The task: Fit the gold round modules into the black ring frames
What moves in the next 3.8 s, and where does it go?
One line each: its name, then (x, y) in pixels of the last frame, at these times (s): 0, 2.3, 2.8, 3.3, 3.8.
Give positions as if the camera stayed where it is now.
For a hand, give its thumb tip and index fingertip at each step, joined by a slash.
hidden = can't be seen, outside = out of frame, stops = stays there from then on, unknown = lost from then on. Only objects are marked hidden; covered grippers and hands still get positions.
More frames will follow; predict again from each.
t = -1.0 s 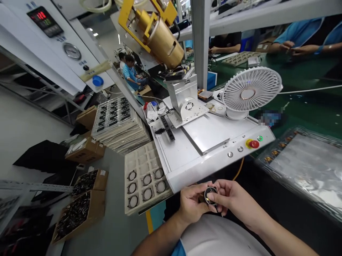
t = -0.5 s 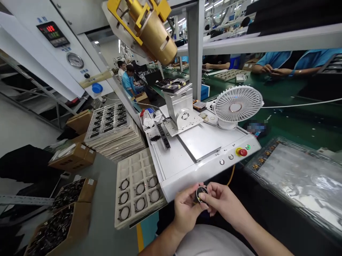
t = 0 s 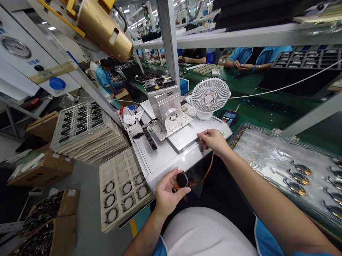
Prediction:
black ring frame: (109, 187) (109, 187) (111, 188) (122, 175) (134, 150)
left hand: (188, 190)/(177, 169) (184, 196)/(191, 203) (119, 187)/(115, 183) (121, 181)/(121, 179) (132, 160)/(135, 158)

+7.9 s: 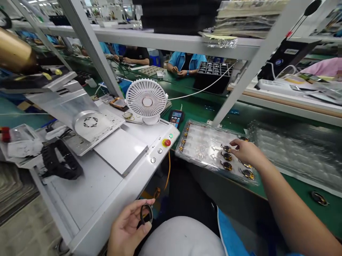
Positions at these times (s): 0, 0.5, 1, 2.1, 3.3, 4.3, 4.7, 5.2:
black ring frame: (146, 215) (152, 214) (151, 223) (145, 236) (146, 233) (160, 228) (155, 230) (137, 220)
gold and black round module: (227, 149) hidden hidden (141, 203) (128, 199) (151, 194) (149, 194) (142, 217)
left hand: (149, 219)/(146, 202) (161, 228)/(153, 203) (150, 247)/(156, 197) outside/(143, 198) (148, 246)/(128, 203) (167, 239)/(155, 206) (162, 240)/(145, 206) (143, 235)/(130, 210)

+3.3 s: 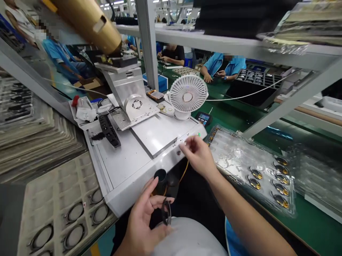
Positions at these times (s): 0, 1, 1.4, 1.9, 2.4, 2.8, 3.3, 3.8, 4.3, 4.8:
black ring frame: (167, 212) (178, 214) (176, 212) (162, 196) (163, 202) (163, 202) (166, 207) (164, 203) (156, 200) (158, 189)
gold and black round module: (160, 176) (178, 180) (179, 177) (172, 194) (164, 202) (163, 202) (166, 207) (164, 203) (157, 200) (158, 188)
left hand: (168, 223)/(153, 181) (181, 227)/(178, 192) (179, 225)/(170, 188) (166, 212)/(158, 186) (165, 220)/(156, 191) (165, 220)/(155, 192) (171, 225)/(163, 195) (173, 221)/(162, 194) (160, 209)/(144, 179) (165, 198)/(149, 173)
right hand: (176, 149)/(181, 148) (173, 189)/(176, 181) (177, 178)/(178, 179) (169, 196)/(177, 196) (163, 206)/(171, 194) (163, 205)/(169, 192) (160, 209)/(171, 202) (158, 205)/(172, 202) (174, 139)/(182, 144) (160, 182)/(171, 182)

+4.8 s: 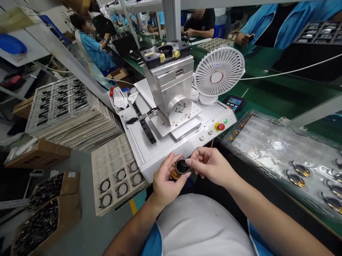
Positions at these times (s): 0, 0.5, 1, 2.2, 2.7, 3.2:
black ring frame: (133, 166) (133, 166) (133, 166) (133, 166) (135, 169) (137, 154)
right hand: (184, 161)/(194, 162) (179, 169)/(189, 169) (180, 168)/(188, 165) unknown

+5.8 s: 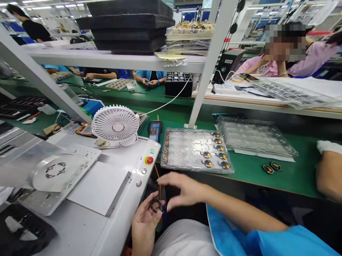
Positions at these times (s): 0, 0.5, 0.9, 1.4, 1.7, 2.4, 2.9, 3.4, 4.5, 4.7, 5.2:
black ring frame: (156, 206) (158, 218) (161, 228) (136, 253) (142, 243) (144, 246) outside (160, 229) (135, 229) (138, 233) (139, 237)
gold and black round module: (216, 134) (215, 133) (188, 153) (131, 215) (129, 208) (118, 236) (89, 247) (128, 205) (129, 231) (129, 239) (132, 239)
left hand: (158, 211)/(152, 197) (161, 223)/(155, 208) (160, 238)/(159, 206) outside/(138, 214) outside/(135, 207) outside/(133, 221) outside/(110, 233) (167, 241)/(143, 208) (138, 245)/(125, 223) (142, 249)/(128, 226) (145, 253)/(127, 232)
right hand: (168, 202)/(162, 178) (210, 134)/(213, 134) (189, 152)/(192, 155) (147, 204)/(144, 213) (140, 200)/(135, 192) (137, 214)/(140, 223) (117, 175)/(131, 169) (133, 206)/(135, 199) (133, 231)/(146, 220) (132, 242)/(144, 220) (135, 242)/(139, 221)

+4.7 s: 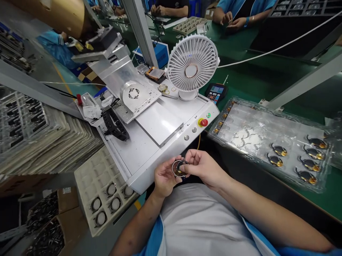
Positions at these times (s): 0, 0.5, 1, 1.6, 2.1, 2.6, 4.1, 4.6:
black ring frame: (179, 169) (180, 171) (177, 172) (164, 165) (172, 164) (172, 163) hidden hidden
gold and black round module: (182, 168) (180, 171) (177, 172) (164, 165) (172, 164) (172, 163) hidden hidden
left hand: (181, 179)/(174, 160) (181, 183)/(172, 163) (182, 184)/(171, 165) (168, 172)/(161, 157) (178, 171)/(161, 150) (179, 170)/(163, 150) (175, 184)/(175, 177) (119, 195)/(117, 187)
right hand: (177, 171)/(187, 164) (179, 173)/(183, 161) (173, 175)/(182, 165) (171, 145)/(181, 142) (172, 156)/(183, 157) (170, 166)/(181, 166) unknown

